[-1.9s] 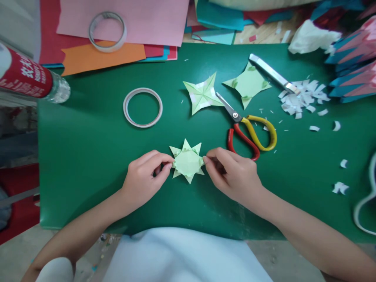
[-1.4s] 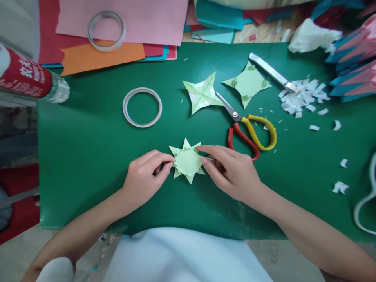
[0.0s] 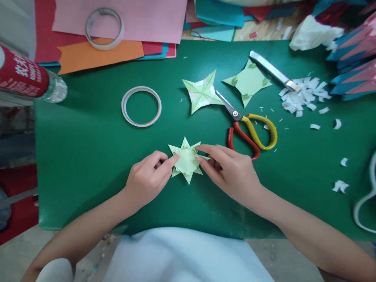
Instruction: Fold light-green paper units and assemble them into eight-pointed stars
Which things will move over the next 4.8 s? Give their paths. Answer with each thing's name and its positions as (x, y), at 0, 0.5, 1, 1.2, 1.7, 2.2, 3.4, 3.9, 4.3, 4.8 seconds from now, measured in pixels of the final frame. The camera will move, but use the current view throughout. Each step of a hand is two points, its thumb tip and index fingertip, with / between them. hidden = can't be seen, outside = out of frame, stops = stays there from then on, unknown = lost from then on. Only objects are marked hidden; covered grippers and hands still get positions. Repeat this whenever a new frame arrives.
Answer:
light-green eight-pointed paper star: (187, 160) (186, 160) (186, 160) (186, 159) (187, 159) (184, 159) (185, 158) (184, 158) (184, 158) (182, 167)
left hand: (166, 161)/(179, 155) (168, 163)/(180, 154) (169, 163)/(178, 155) (170, 164)/(177, 165) (176, 173)/(181, 170) (182, 174)/(187, 168) (181, 174)/(191, 166) (181, 175)/(184, 169) (176, 175)/(184, 166) (176, 170)/(172, 147)
right hand: (199, 158)/(196, 150) (194, 168)/(189, 153) (193, 166)/(191, 150) (192, 168)/(191, 151) (197, 169)/(201, 165) (196, 164)/(198, 164) (197, 163)/(195, 163) (198, 164)/(196, 163) (195, 164)/(197, 165) (197, 174)/(199, 175)

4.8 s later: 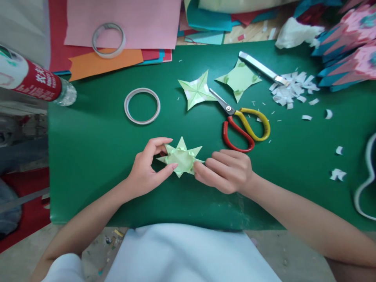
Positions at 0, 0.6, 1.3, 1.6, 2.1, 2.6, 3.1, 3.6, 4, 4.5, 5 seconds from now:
light-green eight-pointed paper star: (181, 159) (185, 167) (189, 171) (191, 170) (191, 170) (190, 170) (188, 167) (183, 178) (184, 173) (183, 179) (182, 171)
left hand: (175, 163)/(171, 141) (182, 169)/(175, 160) (186, 174)/(182, 172) (186, 175)/(185, 173) (188, 176)/(185, 176) (188, 176)/(185, 174) (181, 166)/(178, 153) (179, 172)/(182, 164) (183, 171)/(178, 153) (180, 174)/(176, 166) (178, 166)/(171, 155)
right hand: (195, 165)/(197, 166) (189, 166)/(195, 170) (190, 165)/(189, 166) (192, 166)/(193, 172) (193, 166)/(193, 172) (188, 168)/(193, 173) (191, 165)/(195, 171) (187, 172)/(190, 173) (191, 168)/(196, 172) (187, 179)/(190, 180) (188, 171)/(197, 177)

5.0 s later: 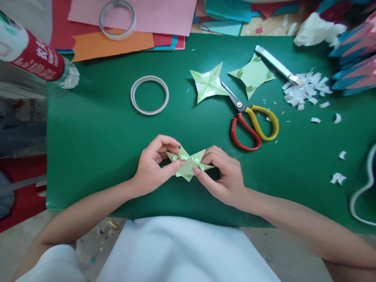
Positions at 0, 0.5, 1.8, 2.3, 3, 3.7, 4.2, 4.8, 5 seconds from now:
light-green eight-pointed paper star: (188, 165) (189, 171) (190, 165) (194, 155) (189, 146) (150, 127) stops
light-green four-pointed paper unit with tape: (209, 83) (209, 83) (209, 83) (209, 83) (209, 83) (208, 82) (208, 82) (180, 138) (181, 145)
left hand: (185, 160)/(178, 148) (187, 167)/(186, 152) (186, 160)/(178, 149) (187, 157)/(179, 144) (180, 150)/(172, 134) (142, 126)/(140, 115) (149, 131)/(149, 123) (170, 145)/(179, 146) (176, 148)/(174, 151)
right hand: (194, 166)/(204, 171) (195, 165)/(198, 169) (202, 160)/(206, 171) (210, 148)/(211, 159) (213, 142)/(208, 145) (201, 131)/(212, 91) (199, 131)/(206, 93) (189, 171)/(187, 160) (191, 175)/(187, 170)

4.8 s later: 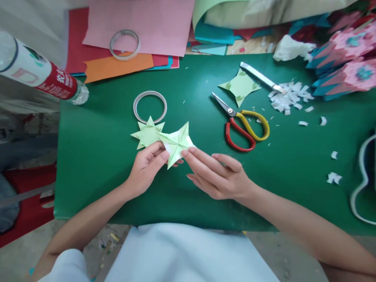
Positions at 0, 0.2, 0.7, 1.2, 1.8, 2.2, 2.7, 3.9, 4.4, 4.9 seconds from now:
light-green four-pointed paper unit with tape: (177, 144) (179, 151) (187, 172) (181, 170) (182, 170) (183, 173) (183, 173) (184, 170) (182, 169) (190, 182)
left hand: (169, 151)/(177, 152) (175, 154)/(173, 156) (187, 175)/(186, 165) (189, 170)/(186, 172) (187, 170)/(184, 176) (187, 175)/(182, 181) (187, 175)/(182, 182) (187, 170)/(187, 175) (184, 169)/(180, 167) (191, 184)/(190, 168)
right hand: (188, 175)/(185, 164) (190, 179)/(186, 174) (194, 167)/(195, 170) (191, 167)/(190, 167) (190, 170)/(191, 170) (193, 174)/(197, 178) (192, 175)/(195, 175) (257, 116)/(257, 120) (287, 100)/(287, 101) (193, 173)/(198, 172)

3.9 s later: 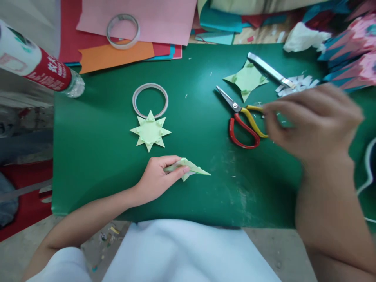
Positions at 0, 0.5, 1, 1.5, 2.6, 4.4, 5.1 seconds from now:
light-green four-pointed paper unit with tape: (186, 168) (184, 166) (192, 180) (185, 172) (187, 172) (184, 172) (191, 179)
left hand: (189, 167)/(188, 172) (185, 166)/(182, 164) (192, 182)/(192, 165) (189, 172)/(186, 164) (187, 175)/(189, 165) (186, 171)/(183, 159) (190, 179)/(196, 155)
right hand: (265, 112)/(265, 116) (296, 95)/(295, 96) (195, 170)/(200, 170) (195, 169)/(203, 173) (196, 171)/(201, 179) (308, 95)/(312, 88) (201, 171)/(203, 166)

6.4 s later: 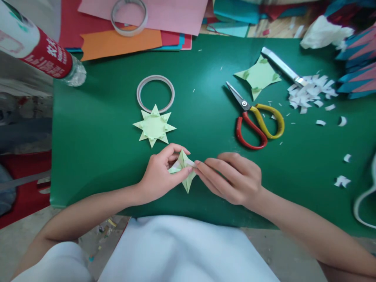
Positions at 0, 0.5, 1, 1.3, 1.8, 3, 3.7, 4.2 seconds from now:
right hand: (199, 167)/(198, 168) (200, 170)/(201, 172) (201, 171)/(204, 175) (198, 169)/(200, 169) (198, 166)/(200, 172) stops

